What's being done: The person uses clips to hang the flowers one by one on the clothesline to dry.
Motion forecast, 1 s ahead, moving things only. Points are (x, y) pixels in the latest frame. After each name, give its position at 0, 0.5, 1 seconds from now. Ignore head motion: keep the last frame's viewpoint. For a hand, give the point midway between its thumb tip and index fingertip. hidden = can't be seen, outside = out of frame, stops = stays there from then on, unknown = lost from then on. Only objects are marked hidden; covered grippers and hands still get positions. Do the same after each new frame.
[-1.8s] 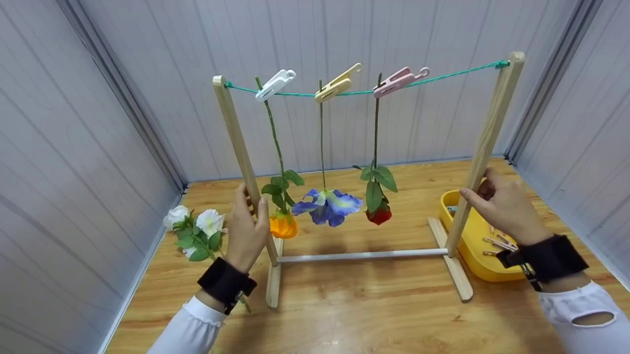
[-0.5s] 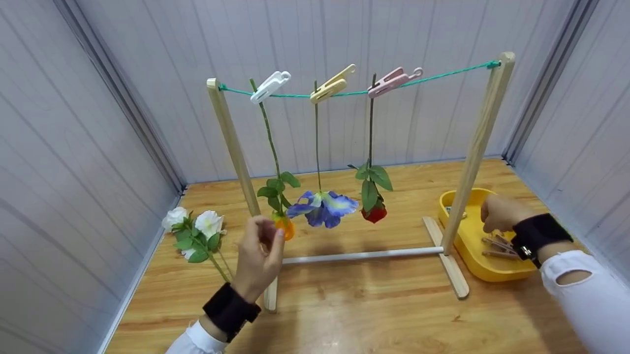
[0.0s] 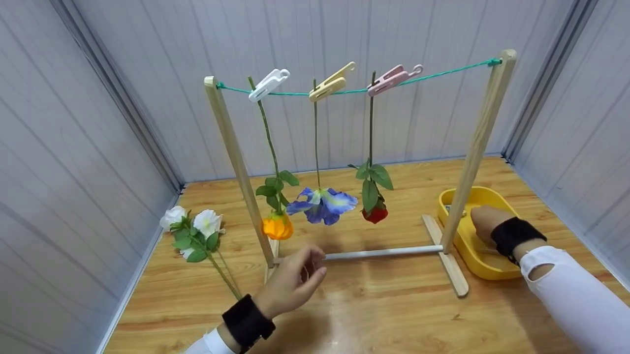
pale pink clothes clip: (494, 231) (490, 224) (486, 216)
right hand: (479, 228) (478, 225) (477, 202)

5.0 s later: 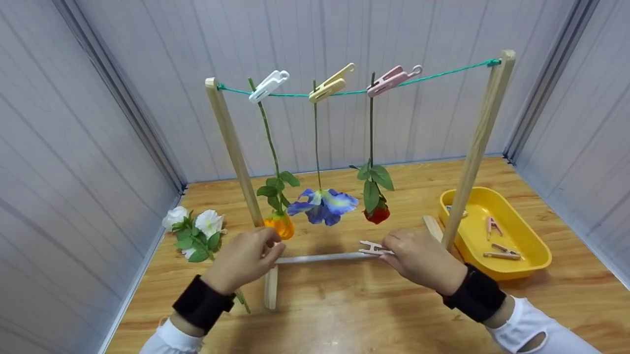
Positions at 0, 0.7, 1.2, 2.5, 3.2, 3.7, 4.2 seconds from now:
white rose with leafy green stem: (200, 248) (200, 248) (201, 250) (199, 227) (203, 251) (264, 261) (305, 245)
pale pink clothes clip: (374, 249) (375, 254) (375, 255) (374, 257) (381, 251) (391, 228) (406, 202)
left hand: (280, 246) (226, 266) (226, 275) (232, 222) (257, 219) (275, 207) (316, 195)
right hand: (379, 251) (382, 257) (382, 258) (382, 260) (386, 252) (394, 231) (412, 211)

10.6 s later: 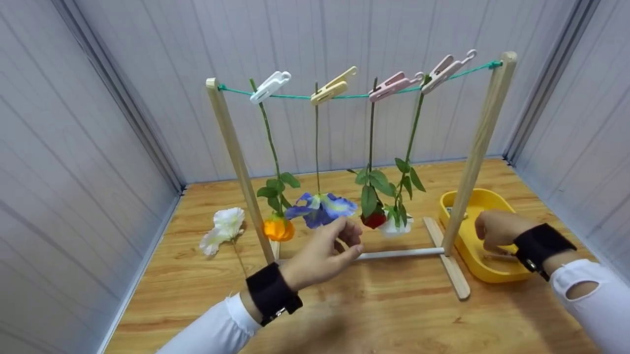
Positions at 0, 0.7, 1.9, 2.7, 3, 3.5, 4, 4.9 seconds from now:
pale pink clothes clip: (497, 255) hidden (483, 219) (408, 232) (391, 234) (377, 238) (373, 240) (372, 254)
left hand: (359, 241) (362, 255) (363, 256) (371, 242) (375, 238) (371, 245) (361, 249) (360, 257)
right hand: (483, 242) (487, 246) (476, 214) (420, 229) (400, 233) (384, 239) (377, 237) (372, 252)

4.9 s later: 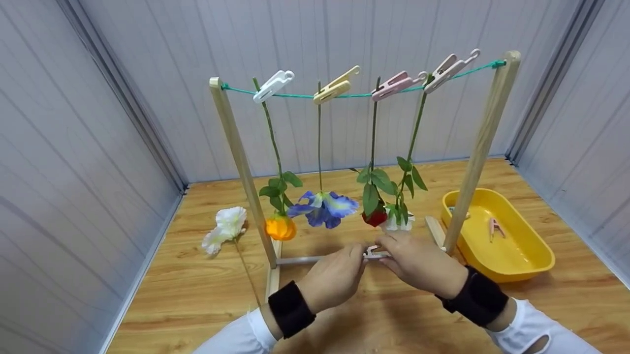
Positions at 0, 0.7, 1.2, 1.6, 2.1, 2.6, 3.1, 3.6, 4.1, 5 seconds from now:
pale ruffled flower with thin stem: (230, 234) (230, 234) (230, 234) (230, 234) (230, 234) (230, 234) (232, 234) (234, 228) (239, 218) (244, 217)
left hand: (362, 256) (346, 248) (303, 235) (258, 224) (242, 240) (243, 261) (244, 276) (241, 270) (241, 252) (226, 211)
right hand: (374, 251) (379, 256) (381, 257) (383, 259) (386, 264) stops

